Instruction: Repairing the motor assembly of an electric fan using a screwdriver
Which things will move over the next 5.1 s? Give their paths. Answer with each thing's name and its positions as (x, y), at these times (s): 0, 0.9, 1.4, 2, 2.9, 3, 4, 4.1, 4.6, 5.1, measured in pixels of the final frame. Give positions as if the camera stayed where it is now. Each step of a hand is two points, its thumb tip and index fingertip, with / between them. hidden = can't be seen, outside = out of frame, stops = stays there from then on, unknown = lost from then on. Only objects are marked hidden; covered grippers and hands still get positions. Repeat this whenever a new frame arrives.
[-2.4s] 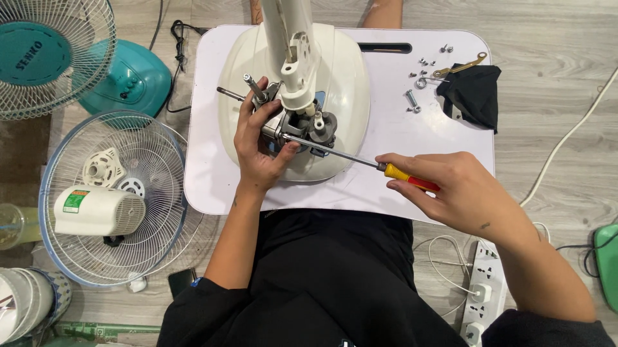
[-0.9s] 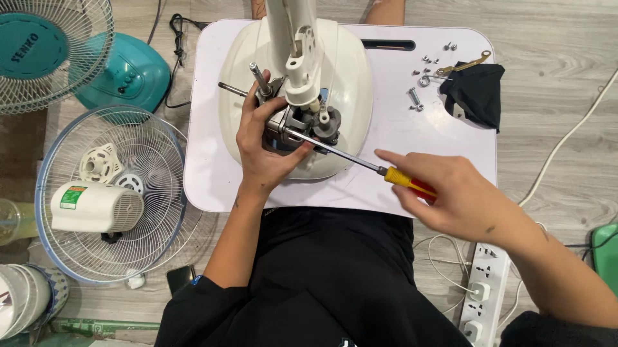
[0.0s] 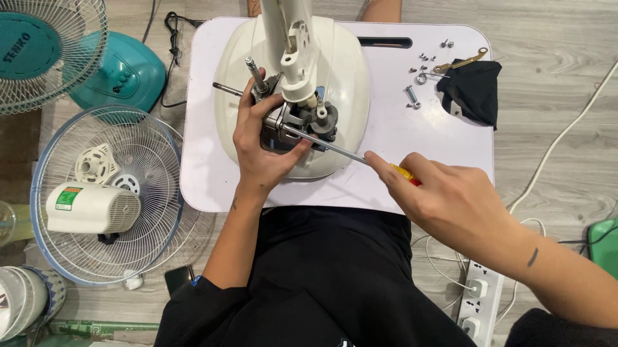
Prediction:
red and yellow screwdriver: (363, 160) (369, 165) (376, 174) (377, 185) (365, 179) (365, 178) (363, 177) stops
left hand: (315, 138)/(286, 95) (283, 151)/(265, 105) (294, 152)/(300, 139) (279, 142)/(284, 131) (278, 129)/(288, 128) (277, 129)/(289, 126) (279, 130)/(287, 131) (280, 129)/(289, 130) (278, 134)/(275, 119) (286, 135)/(282, 120)
right hand: (399, 176)/(370, 147) (401, 184)/(401, 163) (394, 188)/(396, 182) (402, 203)/(404, 192) (391, 189)/(387, 183) (391, 188)/(388, 182) (386, 187)/(385, 181) (386, 188)/(385, 180) (387, 191)/(373, 170) (379, 186)/(373, 167)

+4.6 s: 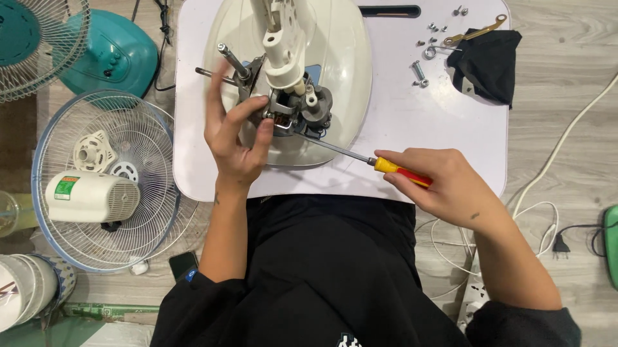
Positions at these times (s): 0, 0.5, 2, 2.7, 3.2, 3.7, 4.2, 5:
red and yellow screwdriver: (365, 159) (365, 160) (359, 153) (363, 150) (358, 159) (357, 158) (353, 160) (346, 164)
left hand: (272, 118)/(268, 101) (282, 117)/(276, 101) (267, 84)/(276, 74) (266, 99)/(276, 70) (276, 118)/(271, 70) (268, 121)/(271, 109) (263, 120)/(265, 112) (265, 120)/(264, 104)
right hand: (391, 178)/(377, 155) (383, 173)/(378, 152) (365, 164)/(370, 144) (385, 163)/(376, 141) (376, 171)/(372, 149) (372, 170)/(369, 152) (365, 171)/(361, 152) (353, 177)/(348, 157)

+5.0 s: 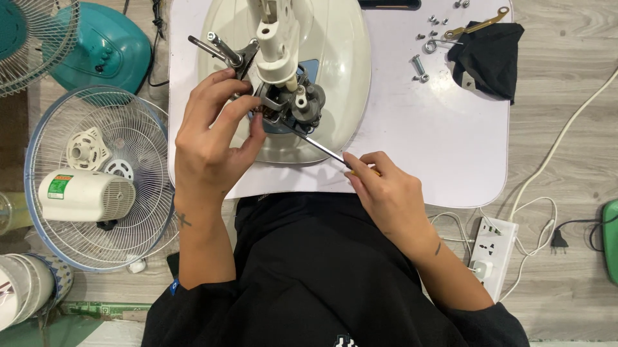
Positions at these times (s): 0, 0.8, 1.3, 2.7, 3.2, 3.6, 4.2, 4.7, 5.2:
red and yellow screwdriver: (345, 161) (341, 159) (349, 158) (335, 170) (339, 171) (349, 166) (353, 163) (421, 132) (422, 124)
metal fan motor assembly: (266, 89) (264, 88) (264, 88) (264, 88) (264, 88) (264, 88) (264, 88) (262, 91) (280, 88)
left hand: (258, 116)/(257, 100) (320, 148)/(316, 141) (319, 145)/(319, 130) (312, 150)/(322, 132) (268, 121)/(273, 119) (267, 118)/(273, 121) (269, 120)/(278, 131) (266, 126)/(226, 38) (302, 125)/(250, 60)
right hand: (352, 174)/(347, 153) (348, 171)/(341, 151) (390, 189)/(382, 167) (355, 200)/(349, 170) (357, 197)/(351, 170) (369, 193)/(362, 167) (371, 188)/(365, 163) (430, 165)/(433, 139) (422, 157)/(429, 131)

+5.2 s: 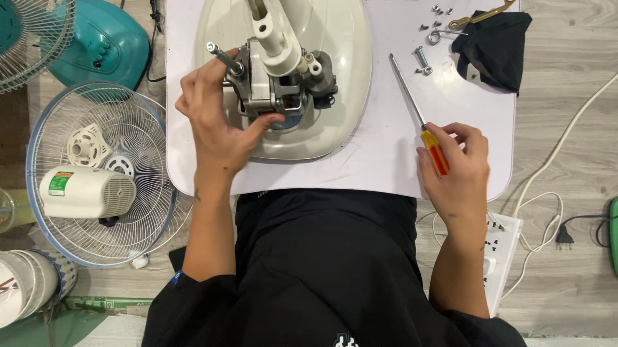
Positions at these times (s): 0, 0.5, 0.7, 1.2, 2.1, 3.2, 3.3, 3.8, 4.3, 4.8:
left hand: (295, 120)/(240, 53) (295, 120)/(230, 60) stops
right hand: (421, 151)/(428, 125) (385, 272)/(389, 289) (342, 247)/(345, 251) (308, 117)/(305, 111) (303, 114)/(305, 115) (307, 111)/(305, 110) (307, 110)/(306, 108) stops

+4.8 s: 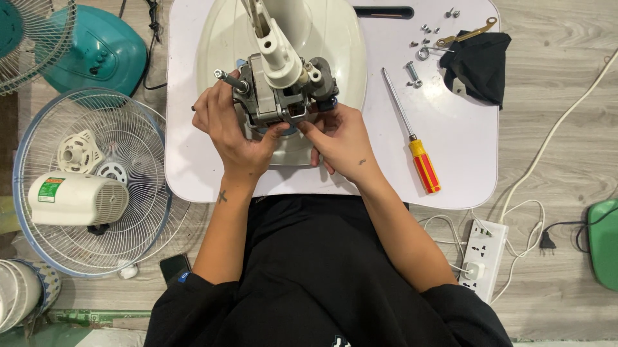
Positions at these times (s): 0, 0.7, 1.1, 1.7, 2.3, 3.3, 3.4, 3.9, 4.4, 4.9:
right hand: (305, 124)/(305, 117) (304, 122)/(303, 118) (303, 122)/(303, 119) (306, 122)/(304, 119) (305, 120)/(304, 125) (306, 120)/(303, 120) (304, 120)/(303, 118) (304, 116)/(306, 129) (305, 121)/(302, 120) (303, 119)/(303, 130)

